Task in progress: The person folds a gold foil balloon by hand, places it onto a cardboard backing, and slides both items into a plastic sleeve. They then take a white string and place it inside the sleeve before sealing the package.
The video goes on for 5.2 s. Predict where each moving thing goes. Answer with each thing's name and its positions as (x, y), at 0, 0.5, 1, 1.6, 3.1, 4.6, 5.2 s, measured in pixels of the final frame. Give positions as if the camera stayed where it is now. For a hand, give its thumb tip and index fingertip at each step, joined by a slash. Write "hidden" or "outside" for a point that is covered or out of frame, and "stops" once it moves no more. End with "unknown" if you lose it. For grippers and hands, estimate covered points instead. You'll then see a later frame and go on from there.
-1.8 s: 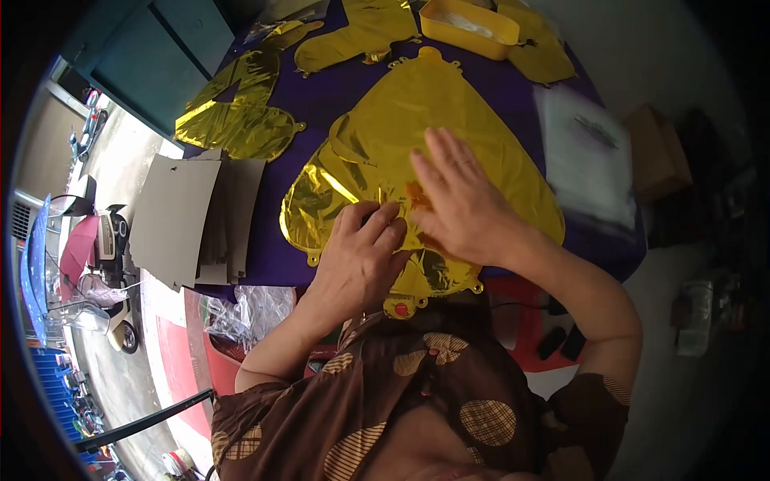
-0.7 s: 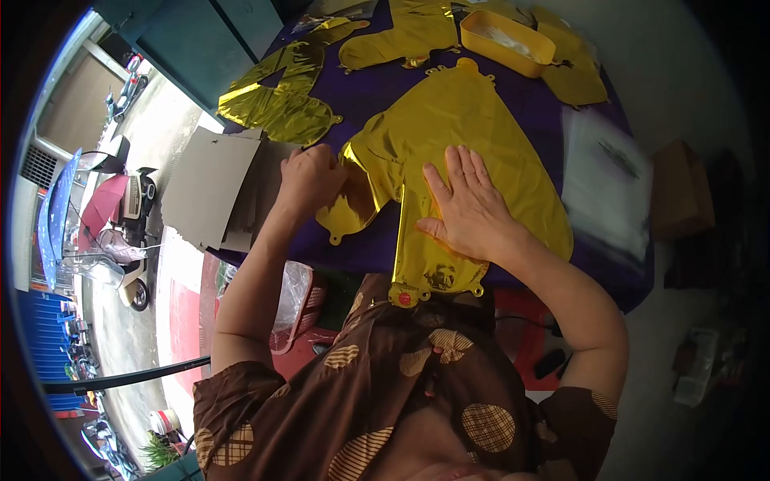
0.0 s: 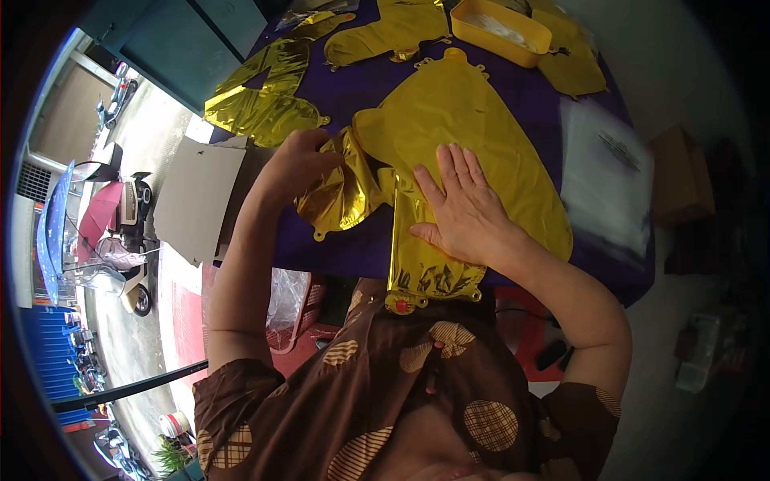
gold foil balloon: (433, 162) (441, 164) (456, 168) (463, 178) (436, 194) (447, 189) (444, 191)
left hand: (338, 161)/(335, 154) (374, 154)/(370, 140) (399, 139)/(403, 102) (436, 181)/(428, 118) (426, 204)/(424, 118) (428, 181)/(438, 121) (388, 182)/(423, 176)

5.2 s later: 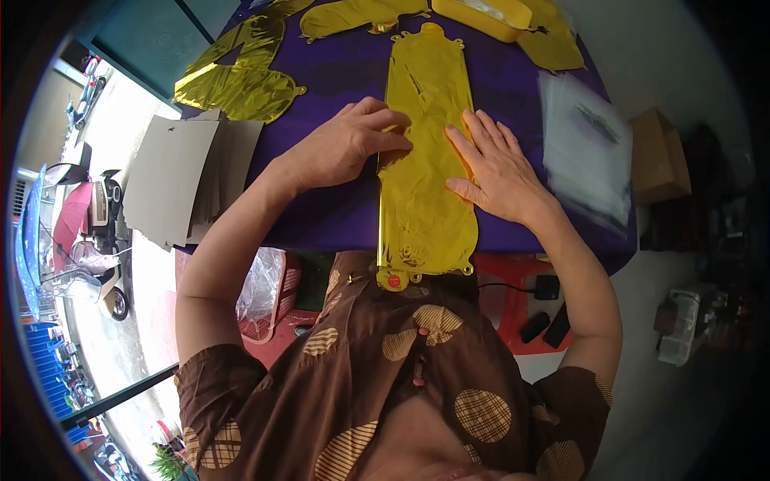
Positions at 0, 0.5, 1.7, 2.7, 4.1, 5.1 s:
gold foil balloon: (427, 156) (426, 158) (431, 153) (428, 172) (425, 129) (435, 187)
left hand: (369, 147)/(406, 141) (371, 155)/(405, 146) (376, 159)/(402, 143) (376, 191)/(391, 179) (412, 181)/(406, 121) (437, 260)/(436, 188)
right hand: (448, 183)/(455, 128) (480, 252)/(468, 185) (504, 199)/(492, 164) (474, 192)/(472, 190) (466, 182)/(485, 124) (488, 264)/(471, 277)

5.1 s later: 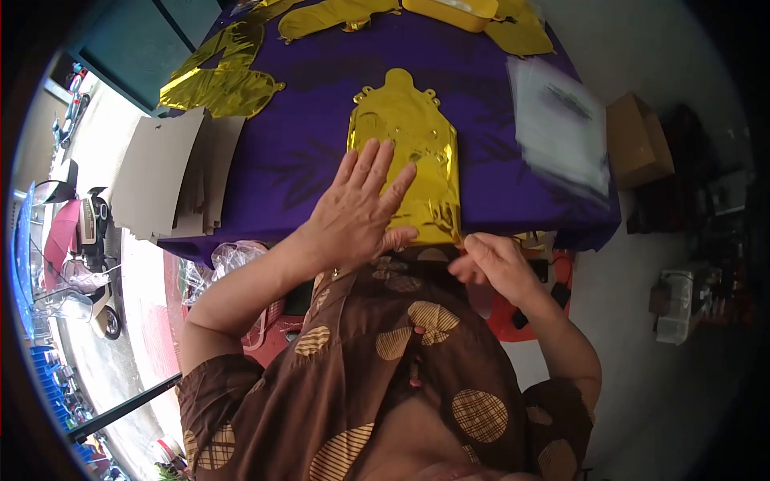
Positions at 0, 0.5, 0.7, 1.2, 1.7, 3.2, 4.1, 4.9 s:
gold foil balloon: (409, 162) (411, 236) (403, 246) (400, 250) (394, 250) (397, 250) (399, 253) (397, 257)
left hand: (417, 233)/(410, 163) (321, 256)/(326, 235) (352, 256)/(364, 247) (367, 265)/(381, 249) (366, 265)/(378, 252) (369, 271)/(382, 254) stops
right hand: (468, 234)/(454, 252) (445, 271)/(428, 271) (435, 282)/(422, 287) (452, 262)/(440, 272) (431, 257)/(424, 262) (448, 235)/(432, 245) (439, 228)/(435, 245) (443, 264)/(423, 267)

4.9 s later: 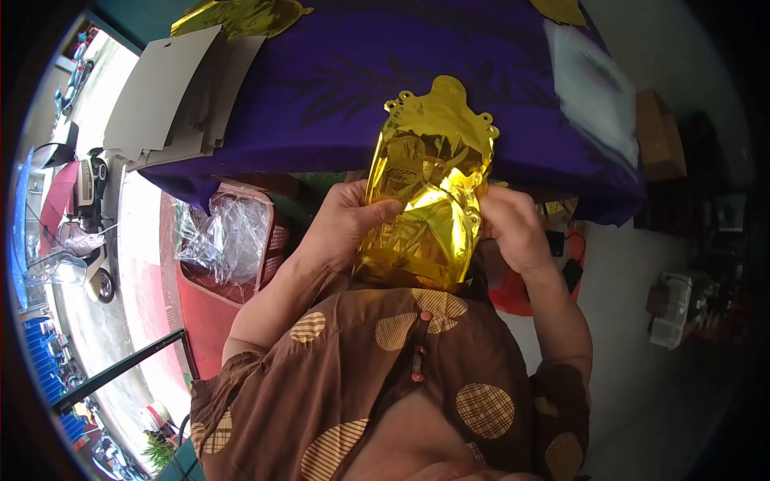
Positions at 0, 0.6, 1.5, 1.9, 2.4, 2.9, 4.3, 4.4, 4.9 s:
gold foil balloon: (430, 190) (423, 187) (429, 191) (430, 200) (427, 251) (422, 238) (443, 143) (449, 139) (445, 128)
left hand: (397, 207)/(408, 195) (395, 206)/(405, 189) (380, 192)/(390, 186) (378, 192)/(395, 180) (372, 184)/(392, 190) (382, 191)/(389, 186) (407, 146)/(417, 126) (414, 147)/(422, 125) (408, 126)/(420, 110)
right hand: (486, 199)/(459, 204) (474, 196)/(465, 212) (464, 205)/(446, 210) (463, 209)/(457, 218) (474, 220)/(459, 234) (485, 192)/(452, 186) (534, 143)/(531, 148) (521, 140)/(521, 145) (537, 144)/(540, 119)

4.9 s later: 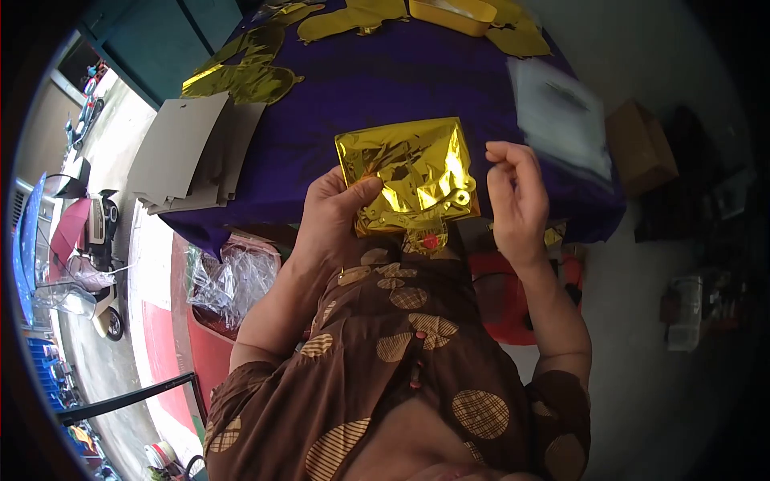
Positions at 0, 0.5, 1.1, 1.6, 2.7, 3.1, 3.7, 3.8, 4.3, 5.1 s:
gold foil balloon: (409, 177) (406, 170) (406, 172) (393, 159) (509, 156) (514, 155) (520, 151) (522, 152) (516, 153) (516, 153)
cardboard backing card: (174, 147) (174, 147) (174, 147) (174, 147) (169, 135) (164, 111) (378, 100) (394, 106) (405, 130) (405, 130)
left hand: (379, 179)/(388, 165) (384, 178)/(393, 162) (384, 181)/(392, 164) (375, 157)/(390, 150) (168, 184)/(168, 174) (164, 128)/(162, 121) (449, 136)/(438, 118) (452, 138)/(435, 113) (440, 57)/(431, 53) outside
right hand: (487, 178)/(485, 157) (434, 209)/(434, 203) (420, 210)/(412, 193) (426, 190)/(418, 170) (535, 145)/(526, 151) (538, 146)/(528, 149) (546, 145)/(532, 143) stops

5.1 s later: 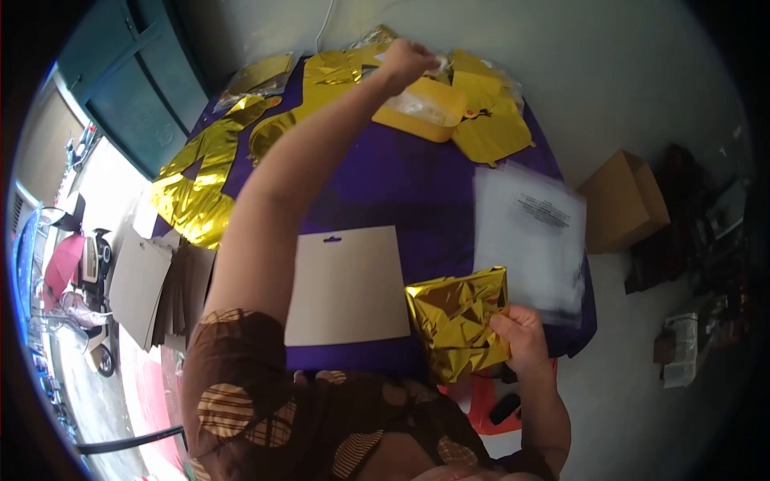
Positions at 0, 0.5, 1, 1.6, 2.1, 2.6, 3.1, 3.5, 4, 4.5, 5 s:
gold foil balloon: (461, 322) (465, 317) (451, 315) (382, 299) (352, 306) (350, 307) stops
coil of white string: (438, 64) (340, 295) (345, 304) hidden hidden hidden hidden hidden hidden hidden hidden
left hand: (439, 66)/(434, 67) (342, 277)/(337, 258) (312, 359)/(311, 325) (316, 372)/(308, 339) (299, 336)/(286, 306) (364, 346)/(344, 267) (367, 346)/(352, 273) (374, 352)/(370, 282) unknown
right hand: (494, 317)/(482, 312) (495, 315)/(482, 308) (484, 300)/(467, 291) (400, 277)/(394, 276) (349, 285)/(353, 285) (352, 279)/(351, 278) (374, 273)/(369, 260) (402, 290)/(396, 272) (398, 270)/(401, 271) (391, 282)/(399, 299) (426, 342)/(407, 320)

